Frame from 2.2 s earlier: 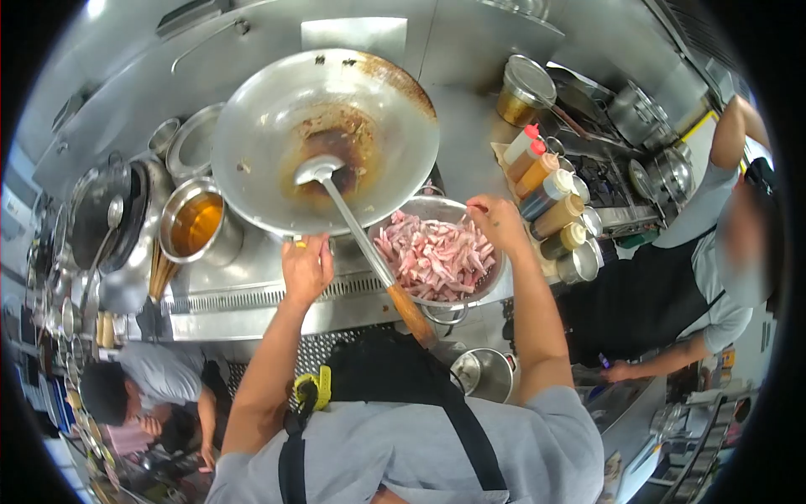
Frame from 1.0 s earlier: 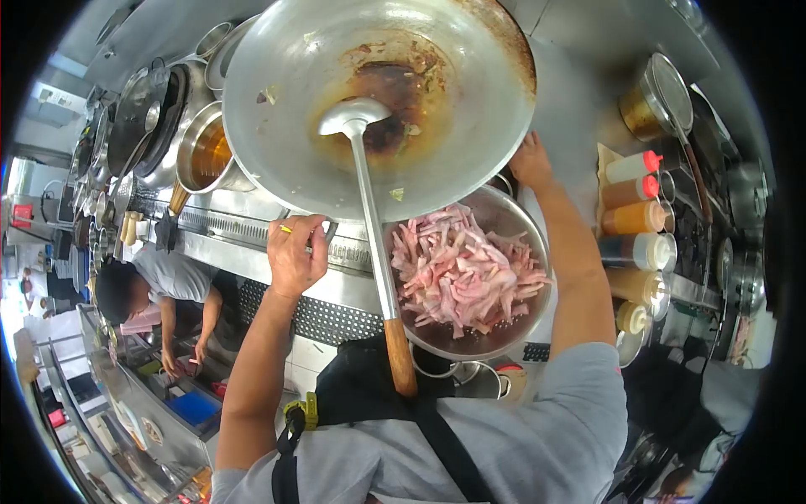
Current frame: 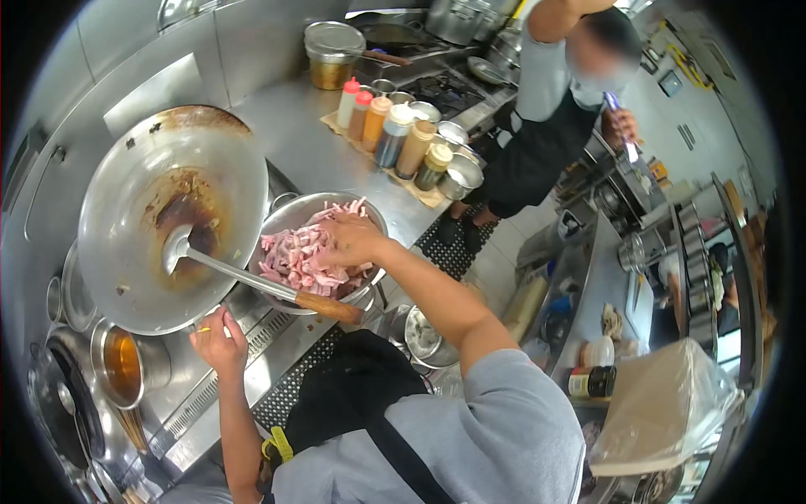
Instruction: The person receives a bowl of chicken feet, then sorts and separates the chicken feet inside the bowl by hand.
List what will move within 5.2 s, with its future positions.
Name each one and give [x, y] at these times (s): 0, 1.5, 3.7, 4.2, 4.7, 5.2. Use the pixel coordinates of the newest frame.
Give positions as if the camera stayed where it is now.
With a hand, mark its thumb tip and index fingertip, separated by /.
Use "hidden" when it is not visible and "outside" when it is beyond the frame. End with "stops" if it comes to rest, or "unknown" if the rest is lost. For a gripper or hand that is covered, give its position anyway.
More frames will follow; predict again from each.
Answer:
pile of raw chicken feet: [310, 253] [295, 316] [295, 316] [312, 269] [311, 265] [303, 262]
left hand: [225, 313]/[223, 306] [246, 449]/[235, 446] [286, 445]/[279, 443] [307, 444]/[305, 444] [295, 442]/[293, 441] [306, 437]/[303, 438]
right hand: [318, 259]/[323, 224] [263, 279]/[255, 268] [289, 248]/[290, 241] [337, 227]/[341, 225] [321, 198]/[325, 204] [334, 286]/[303, 245]

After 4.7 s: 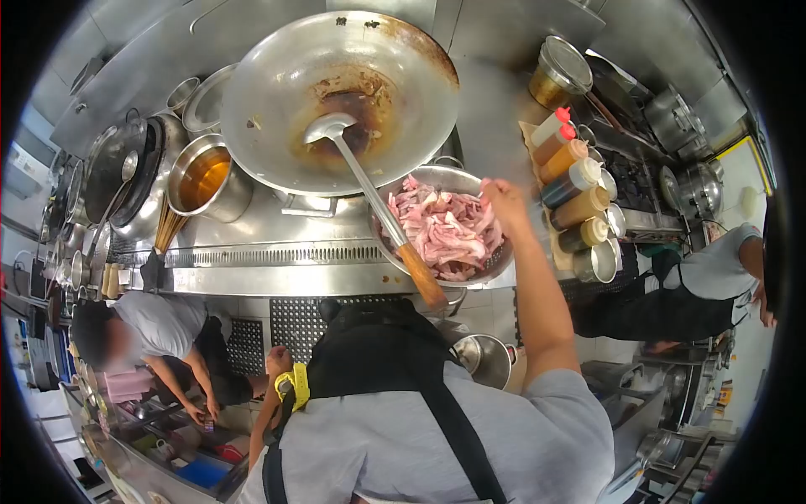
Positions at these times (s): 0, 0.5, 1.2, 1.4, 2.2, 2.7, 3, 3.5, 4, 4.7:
pile of raw chicken feet: [442, 229] [440, 220] [426, 229] [418, 232] [424, 232] [421, 234] [418, 233] [417, 229] [420, 228] [425, 228]
left hand: [285, 351]/[284, 348] [297, 355]/[293, 353] [293, 361]/[291, 359] [292, 363]/[291, 361] [292, 364]/[289, 362] [293, 360]/[290, 357] [294, 358]/[291, 356] [295, 357]/[293, 356] stops
right hand: [482, 185]/[481, 193] [438, 264]/[440, 210] [443, 253]/[451, 214] [442, 249]/[449, 215] [459, 233]/[466, 212] [468, 229]/[470, 206] [475, 218]/[474, 191] [468, 216]/[470, 192] [460, 239]/[439, 210] [456, 225]/[461, 216]

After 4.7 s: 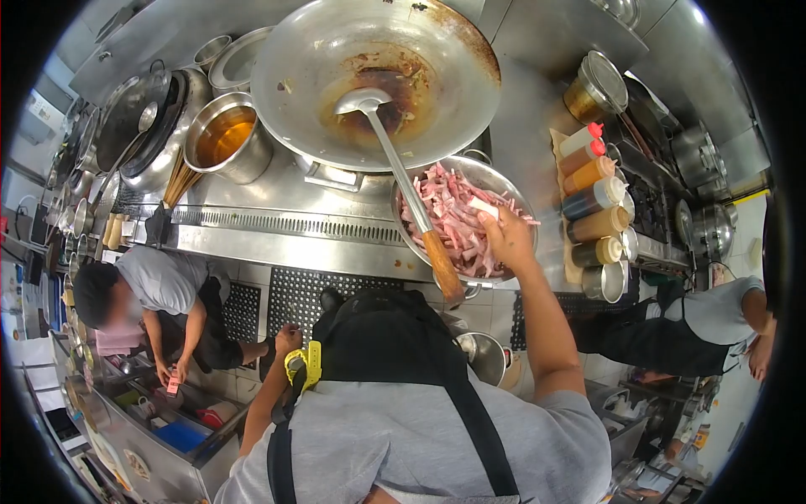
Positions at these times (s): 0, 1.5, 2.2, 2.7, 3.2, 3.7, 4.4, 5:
pile of raw chicken feet: [461, 218] [458, 218] [459, 218] [462, 219] [423, 220] [422, 199] [460, 220] [460, 219]
left hand: [298, 329]/[296, 327] [295, 332]/[293, 329] [296, 332]/[294, 329] [303, 337]/[299, 333] [291, 361]/[288, 358] [291, 372]/[289, 369] [292, 342]/[289, 340] [295, 343]/[291, 339]
right hand: [482, 220]/[487, 212] [504, 221]/[507, 216] [507, 204]/[509, 212] [480, 198]/[480, 194] [403, 178]/[403, 178] [432, 168]/[429, 171] [500, 211]/[504, 212] [457, 229]/[464, 208]

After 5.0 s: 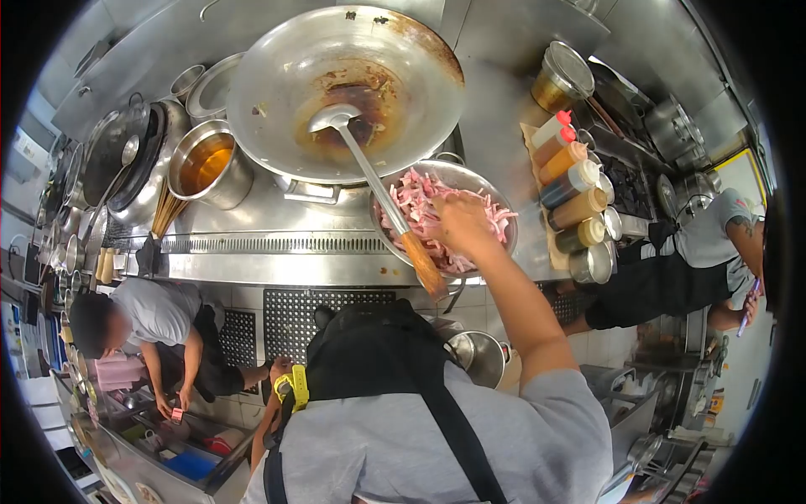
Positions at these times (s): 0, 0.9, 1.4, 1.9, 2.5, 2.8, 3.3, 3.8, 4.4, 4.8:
steel ladle with wooden handle: [380, 190] [378, 189] [291, 176] [294, 175] [302, 166] stops
pile of raw chicken feet: [437, 219] [432, 212] [439, 220] [430, 219] [441, 217] [452, 217] stops
left hand: [293, 361]/[289, 358] [434, 294]/[450, 270] [279, 254]/[286, 243] [258, 276]/[249, 237] [427, 251]/[426, 207] [451, 261]/[452, 203] [453, 247]/[452, 195] [461, 237]/[462, 194] [444, 211]/[449, 190] [458, 243]/[455, 218]
right hand: [435, 228]/[439, 208] [457, 184]/[458, 189] [497, 204]/[490, 199] [477, 206]/[473, 208] [452, 225]/[452, 208] [471, 224]/[469, 209] [472, 211]/[472, 219] [473, 206]/[473, 219] [488, 208]/[481, 210] [487, 205]/[482, 197]

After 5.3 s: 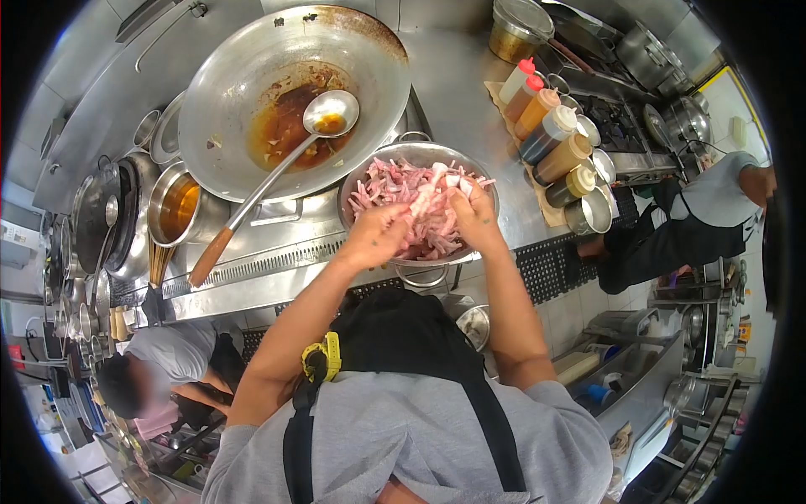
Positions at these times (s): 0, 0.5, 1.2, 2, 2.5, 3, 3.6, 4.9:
steel colander bowl: [419, 203] [420, 205] [444, 214] [453, 206] [450, 223] [493, 246] [486, 246] [421, 205]
pile of raw chicken feet: [419, 205] [419, 208] [444, 219] [460, 193] [452, 216] [492, 237] [488, 235] [416, 204]
left hand: [406, 223]/[409, 211] [363, 213]/[354, 185] [382, 246]/[380, 211] [390, 228]/[379, 192] [396, 249]/[391, 208] [413, 184]/[410, 174] [418, 160]/[410, 148] [357, 217]/[335, 192]
right hand: [451, 191]/[443, 183] [477, 190]/[491, 171] [525, 210]/[519, 215] [548, 224]/[537, 221] [531, 244]/[527, 244] [555, 272]/[551, 274] [553, 270]/[549, 274] [489, 202]/[490, 203]

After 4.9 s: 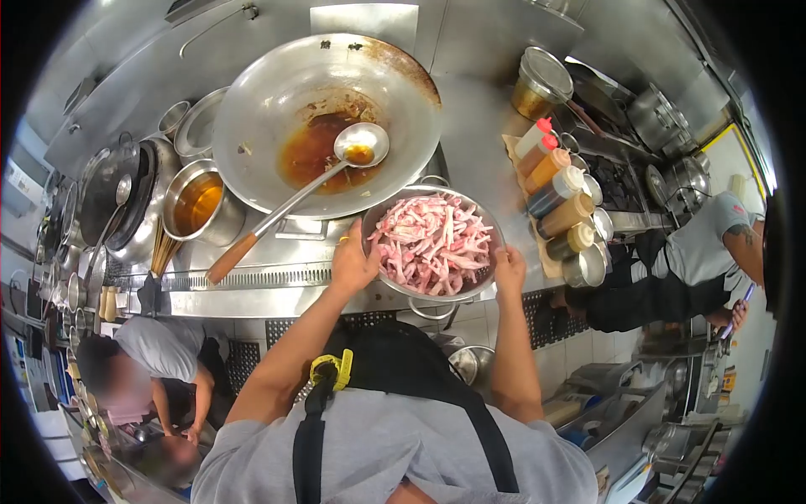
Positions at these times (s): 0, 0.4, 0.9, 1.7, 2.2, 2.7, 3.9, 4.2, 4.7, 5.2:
left hand: [377, 247]/[359, 221] [422, 244]/[431, 196] [426, 233]/[432, 198] [413, 267]/[418, 229] [427, 274]/[422, 229] [428, 274]/[424, 225] [417, 271]/[419, 232] [424, 262]/[419, 225] [421, 225]/[411, 201] [444, 230]/[434, 219]
right hand: [496, 249]/[496, 250] [494, 262]/[508, 253] [480, 277]/[494, 263] [427, 259]/[438, 219] [427, 249]/[438, 226] [451, 252]/[441, 236] [438, 250]/[452, 245] [453, 235]/[456, 238] [439, 269]/[452, 238] [442, 264]/[454, 246]

